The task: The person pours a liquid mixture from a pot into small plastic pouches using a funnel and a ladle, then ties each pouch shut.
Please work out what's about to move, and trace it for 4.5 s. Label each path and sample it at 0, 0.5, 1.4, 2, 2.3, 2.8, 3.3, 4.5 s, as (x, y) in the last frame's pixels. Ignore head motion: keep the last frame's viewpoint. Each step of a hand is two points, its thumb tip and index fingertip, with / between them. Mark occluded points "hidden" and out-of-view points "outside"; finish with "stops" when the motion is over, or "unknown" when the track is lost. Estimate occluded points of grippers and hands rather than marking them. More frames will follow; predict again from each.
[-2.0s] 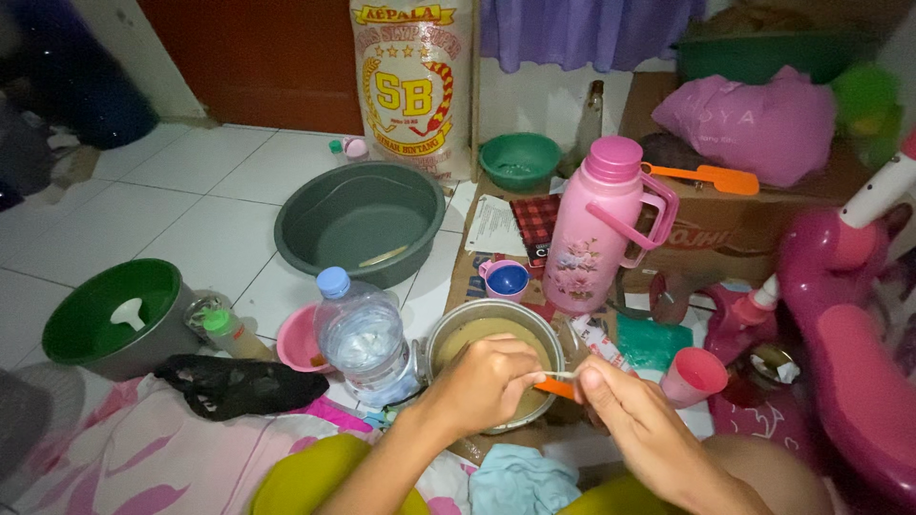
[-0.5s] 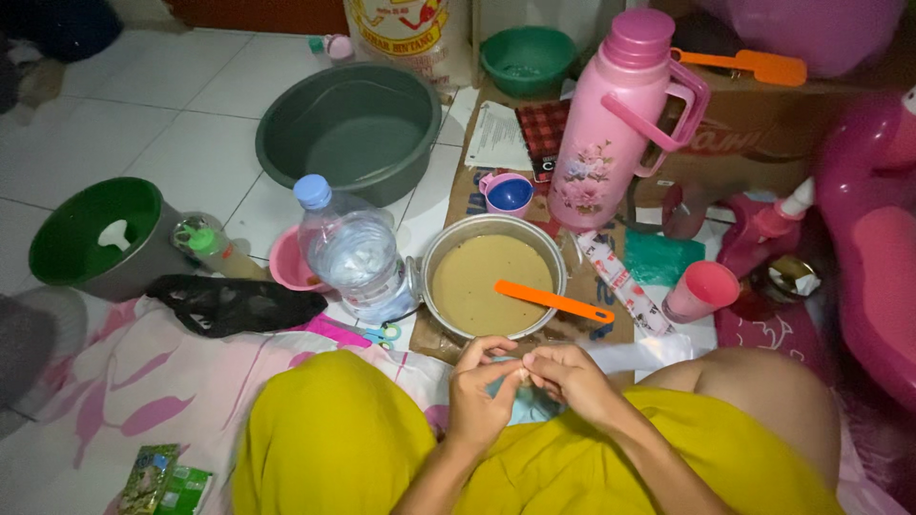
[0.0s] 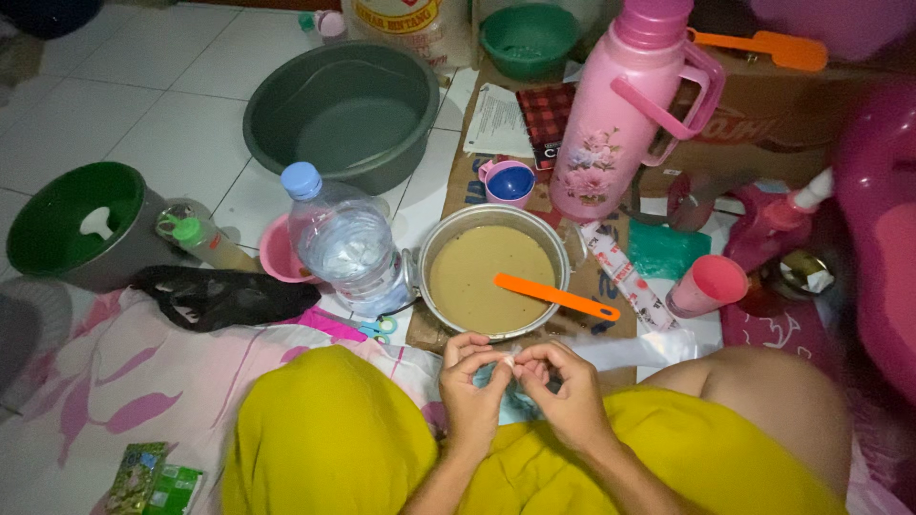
filled plastic pouch: (511, 366) (507, 364) (512, 372) (508, 379) (512, 377) (518, 371) (532, 381) (538, 396)
left hand: (508, 364)/(507, 357) (507, 364)/(505, 356) (511, 372)/(515, 367) (508, 367)/(510, 369) (511, 368)/(511, 359) (522, 374)/(520, 367) (536, 394)/(532, 385) (538, 398)/(544, 382)
right hand: (520, 372)/(521, 363) (517, 372)/(518, 363) (525, 376)/(521, 363) (522, 371)/(521, 365) (523, 370)/(522, 363) (529, 366)/(528, 358) (550, 386)/(538, 369) (553, 381)/(555, 406)

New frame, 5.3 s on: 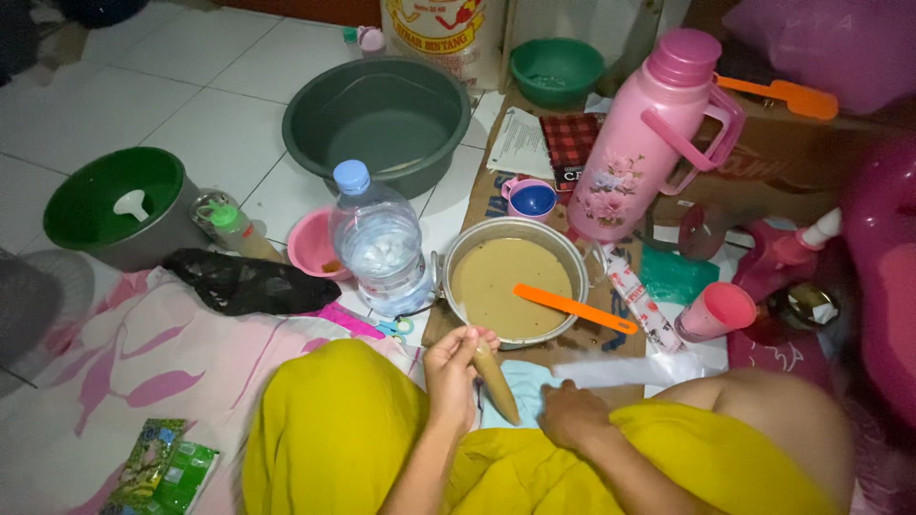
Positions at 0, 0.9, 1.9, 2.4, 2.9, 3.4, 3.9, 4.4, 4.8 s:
filled plastic pouch: (495, 383) (505, 451) (478, 197) (383, 161) (401, 160) stops
light blue cloth: (521, 393) (556, 405) (537, 393) stops
empty clear plastic pouch: hidden hidden hidden hidden hidden hidden hidden (609, 364) (564, 335)
left hand: (476, 335)/(485, 333) (546, 392)/(553, 401) (427, 227)/(450, 211) (422, 246)/(466, 245) (414, 237)/(462, 237) (429, 244)/(475, 239) (448, 279)/(494, 272) (504, 311)/(533, 312) (544, 342)/(547, 330)
right hand: (548, 411)/(552, 401) (551, 372)/(558, 378) (499, 241)/(492, 223) (405, 158)/(399, 157) (486, 139)/(496, 145) (641, 344)/(638, 338) (636, 352)/(624, 343) (648, 356)/(642, 358) (584, 361)/(585, 358)

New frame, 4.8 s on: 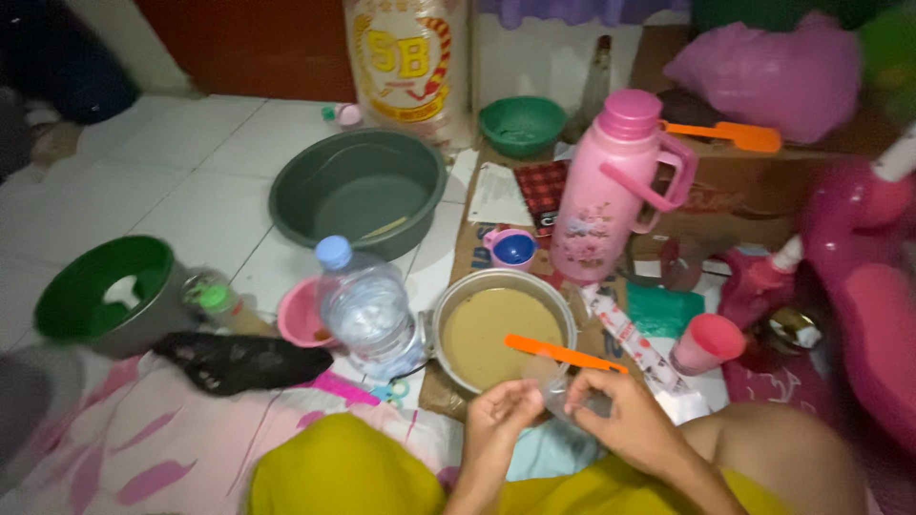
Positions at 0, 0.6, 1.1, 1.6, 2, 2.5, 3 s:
empty clear plastic pouch: (552, 389) (478, 411) (478, 431) (490, 430) (509, 401) (457, 366) (425, 349)
left hand: (533, 399)/(536, 386) (462, 382)/(470, 380) (482, 392)/(478, 389) (507, 418)/(502, 412) (545, 420)/(531, 392) (493, 369)/(465, 379) (460, 346)/(432, 360)
right hand: (575, 414)/(576, 411) (487, 416)/(493, 413) (511, 409)/(508, 372) (511, 422)/(513, 411) (520, 397)/(511, 401) (528, 262)/(527, 259) (531, 267)/(525, 264)

